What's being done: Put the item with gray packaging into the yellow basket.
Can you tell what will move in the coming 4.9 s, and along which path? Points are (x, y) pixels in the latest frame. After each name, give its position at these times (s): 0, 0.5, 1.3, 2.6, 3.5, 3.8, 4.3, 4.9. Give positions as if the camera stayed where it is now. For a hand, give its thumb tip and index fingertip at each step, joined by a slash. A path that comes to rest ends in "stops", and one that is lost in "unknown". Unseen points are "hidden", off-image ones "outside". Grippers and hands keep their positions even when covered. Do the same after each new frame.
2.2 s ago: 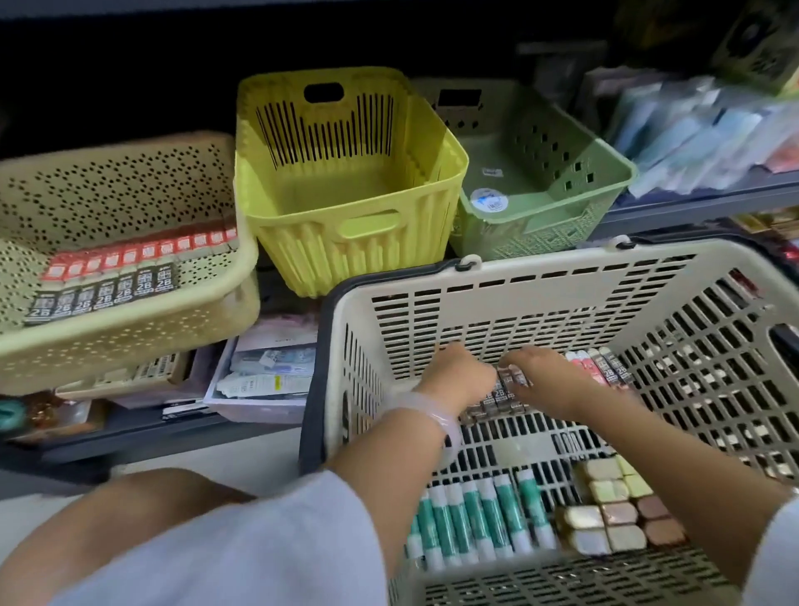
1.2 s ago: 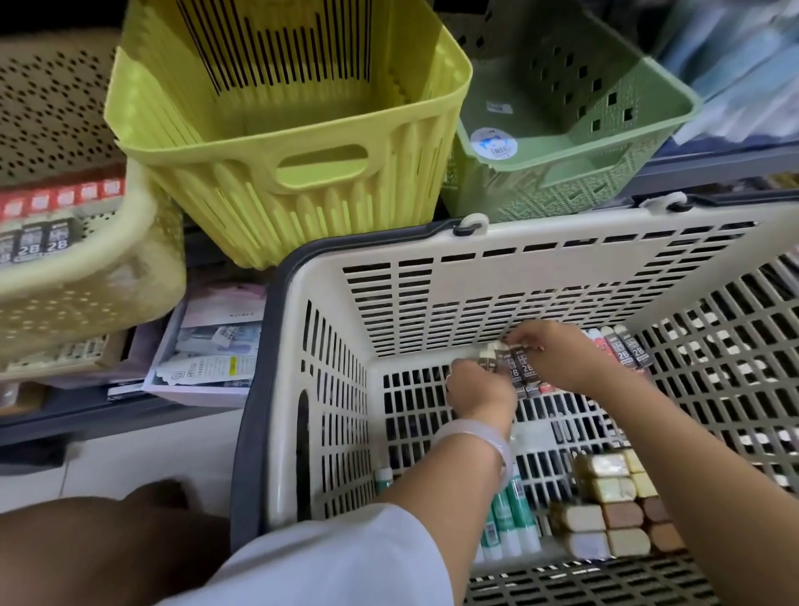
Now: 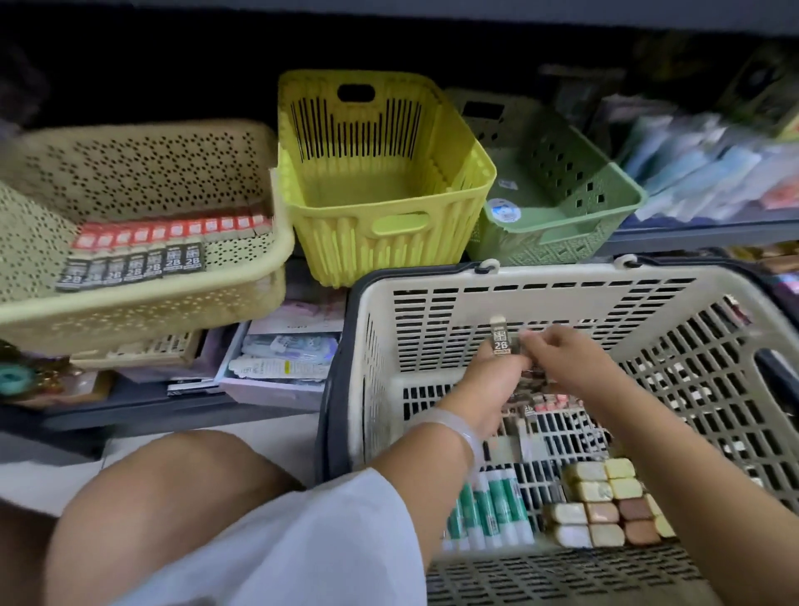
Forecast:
bunch of gray 2B erasers: (517, 362) (440, 323) (88, 207) (52, 210) (40, 219) (49, 215) (57, 218) (67, 222)
gray 2B eraser: hidden hidden hidden hidden hidden hidden (92, 208) (263, 250)
left hand: (531, 357)/(527, 341) (457, 348)/(474, 284) (52, 128)/(94, 145) (46, 169)/(55, 161) (44, 172)/(27, 166) (38, 169)/(48, 171) (53, 178)/(67, 180) (52, 189)/(70, 188)
right hand: (515, 327)/(526, 353) (452, 280)/(434, 263) (78, 166)/(63, 140) (65, 168)/(49, 178) (209, 274)/(215, 237) (188, 245)/(200, 228) (63, 204)/(49, 176) (250, 235)/(250, 227)

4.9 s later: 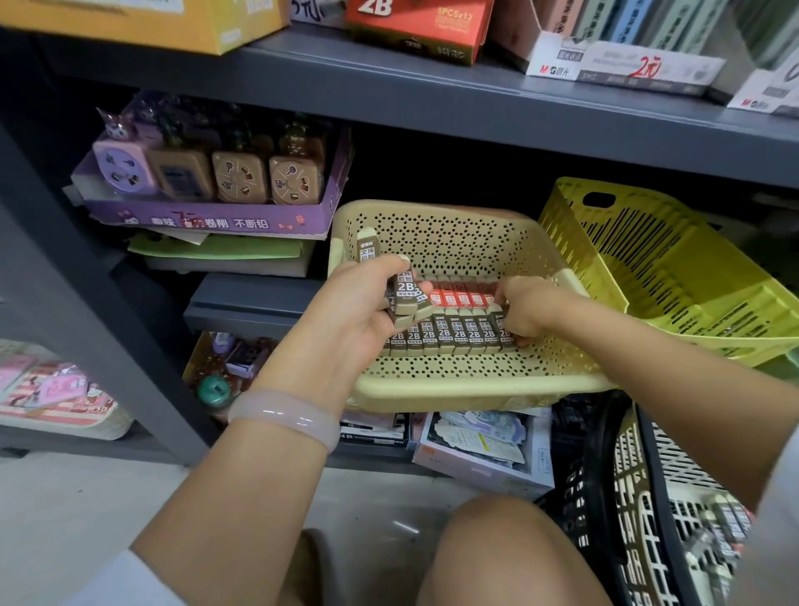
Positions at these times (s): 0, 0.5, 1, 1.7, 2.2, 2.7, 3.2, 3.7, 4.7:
bunch of gray 2B erasers: (402, 292) (402, 292) (404, 291) (407, 283) (410, 275) (410, 276) (406, 274) (407, 275) (336, 229)
gray 2B eraser: (504, 331) (501, 333) (485, 334) stops
gray 2B eraser: hidden hidden hidden (489, 278) (514, 327) (515, 330) (512, 326) (512, 330) (490, 334)
left hand: (411, 266)/(405, 262) (411, 267)/(404, 262) (411, 267)/(405, 263) (419, 280)/(411, 259) (423, 275)/(413, 255) (422, 270)/(412, 253) (422, 271)/(413, 254) (423, 273)/(414, 255) (361, 218)/(352, 212)
right hand: (510, 319)/(497, 307) (494, 336)/(488, 303) (490, 312)/(482, 294) (477, 253)/(480, 256) (521, 297)/(507, 292) (519, 333)/(494, 299) (512, 343)/(497, 311) (507, 336)/(484, 296) (421, 255)/(423, 256)

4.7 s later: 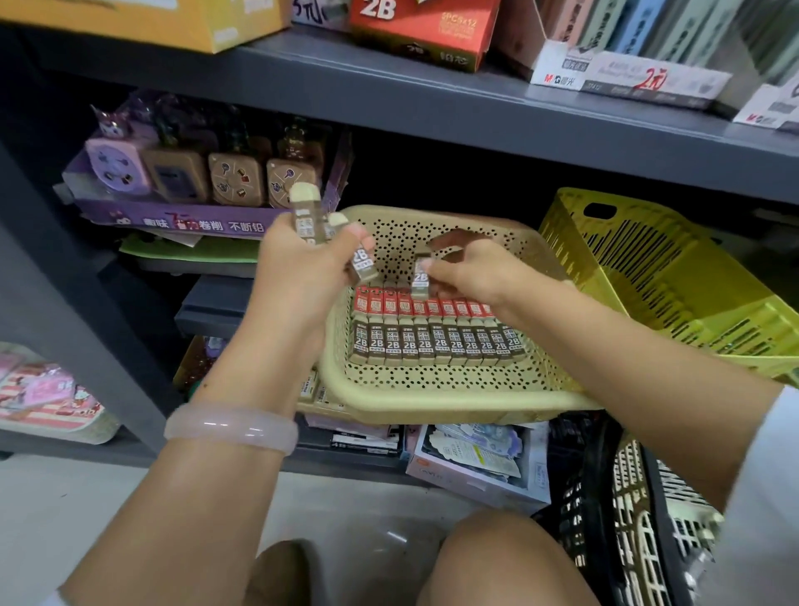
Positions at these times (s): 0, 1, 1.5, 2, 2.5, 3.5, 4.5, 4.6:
bunch of gray 2B erasers: (332, 235) (317, 232) (313, 231) (317, 229) (319, 234) hidden hidden hidden
gray 2B eraser: (421, 276) (362, 335) stops
gray 2B eraser: (362, 262) (360, 274) (380, 331) stops
gray 2B eraser: hidden hidden hidden hidden (392, 262) (395, 337) stops
gray 2B eraser: hidden hidden hidden hidden hidden (352, 236) (412, 338) (412, 338)
left hand: (359, 224)/(350, 217) (353, 229)/(351, 243) (332, 213)/(330, 214) (335, 208)/(341, 221) (348, 232)/(344, 239) (363, 237)/(358, 229) (331, 246)/(341, 231) (308, 269)/(313, 252)
right hand: (419, 263)/(421, 264) (351, 250)/(340, 232) (381, 313)/(380, 313) (381, 301)/(376, 296) (393, 245)/(397, 247) (360, 222)/(348, 230) (420, 277)/(417, 287) (403, 277)/(395, 289)

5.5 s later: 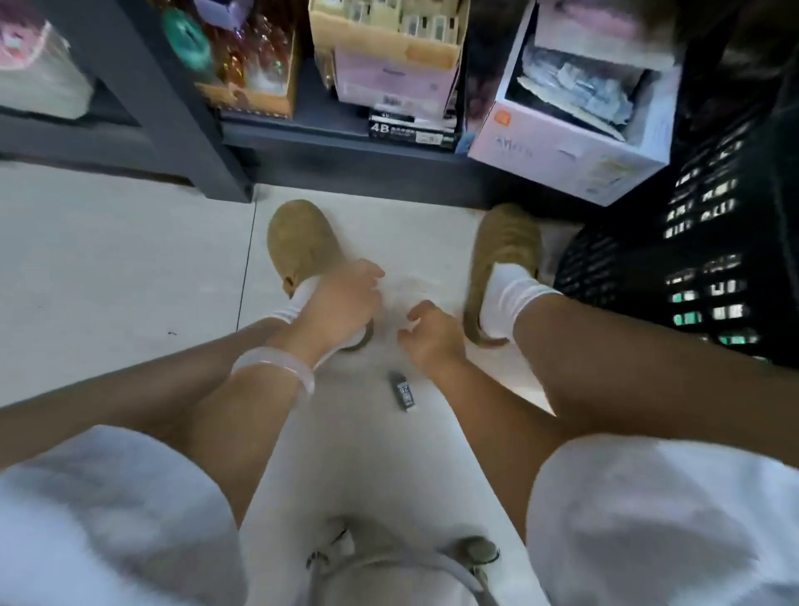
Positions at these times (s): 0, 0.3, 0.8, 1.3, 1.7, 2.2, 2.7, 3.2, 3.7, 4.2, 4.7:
gray 2B eraser: (403, 392) (396, 379) (406, 295) hidden outside outside outside outside outside outside hidden
left hand: (372, 293)/(382, 277) (400, 321)/(405, 305) (369, 271)/(380, 250) unknown
right hand: (398, 329)/(407, 319) (392, 391)/(406, 370) (397, 299)/(400, 280) unknown

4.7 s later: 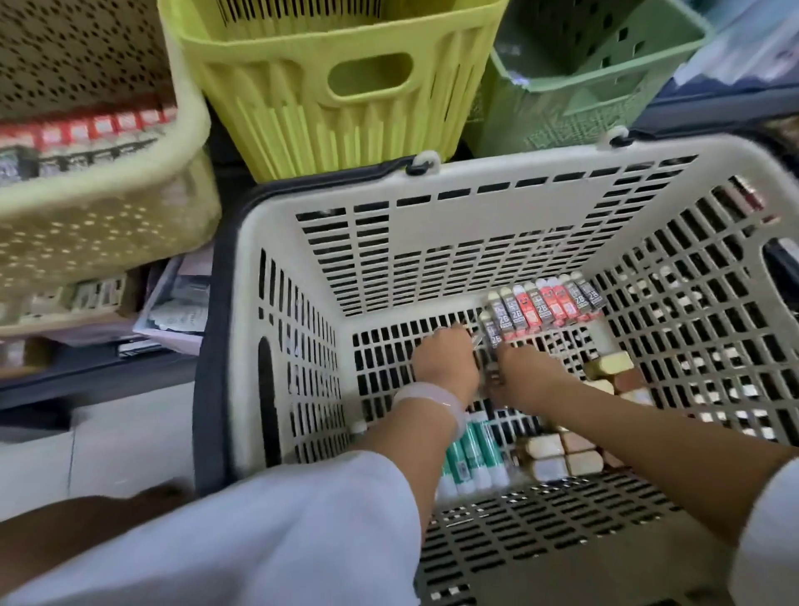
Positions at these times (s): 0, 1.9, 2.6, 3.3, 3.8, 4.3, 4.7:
bunch of gray and red erasers: (531, 309) (443, 355) (446, 358) (445, 352) (401, 356) hidden hidden
left hand: (459, 343)/(457, 341) (391, 352)/(375, 353) (418, 353)/(412, 365) (433, 343)/(416, 347) (425, 304)/(426, 299) (175, 148)/(187, 151) outside
right hand: (483, 383)/(497, 364) (483, 321)/(472, 319) (481, 323)/(469, 326) (485, 322)/(474, 317) (405, 293)/(394, 268) (84, 259)/(48, 119) outside

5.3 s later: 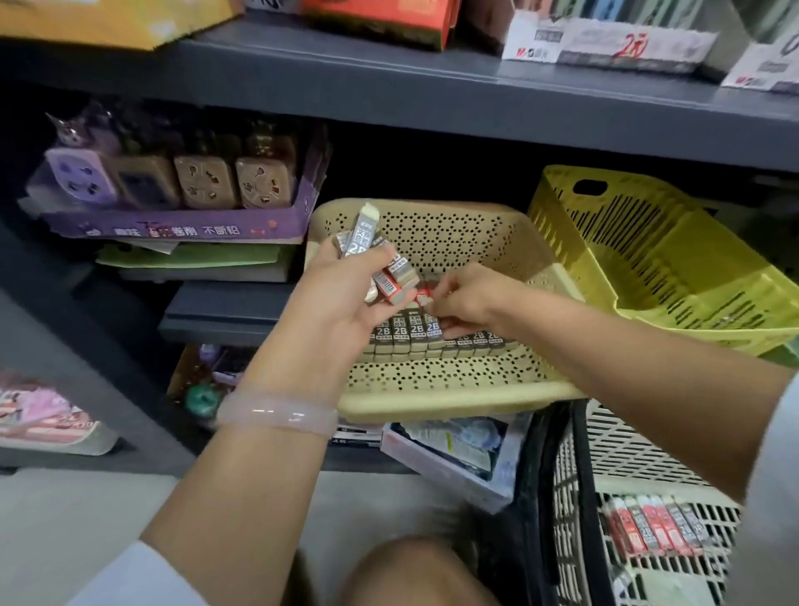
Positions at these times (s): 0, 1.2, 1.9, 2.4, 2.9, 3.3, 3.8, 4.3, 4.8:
bunch of gray and red erasers: (380, 260) (380, 268) (375, 257) (376, 260) (379, 259) (301, 228) (282, 231) (287, 231) (280, 226)
gray 2B eraser: hidden (412, 259) (450, 324) stops
red eraser: hidden hidden (398, 265) (396, 270) (400, 269) (390, 266) (353, 287) (337, 286) (337, 286)
red eraser: hidden (396, 296) (384, 287) (383, 290) (386, 290) (324, 260) (303, 263) (307, 262) (316, 248)
left hand: (395, 249)/(384, 239) (400, 266)/(396, 249) (390, 253)/(378, 233) (390, 256)/(379, 236) (393, 258)/(383, 237) (322, 215)/(315, 218) (303, 220)/(299, 216) (307, 217)/(300, 218) (307, 217)/(315, 225)
right hand: (423, 310)/(429, 308) (404, 241)/(401, 234) (441, 300)/(440, 303) (433, 352)/(414, 286) (406, 232)/(398, 243) (391, 241)/(387, 239) (348, 266)/(347, 268) (328, 206)/(317, 218) (318, 215)/(323, 214)

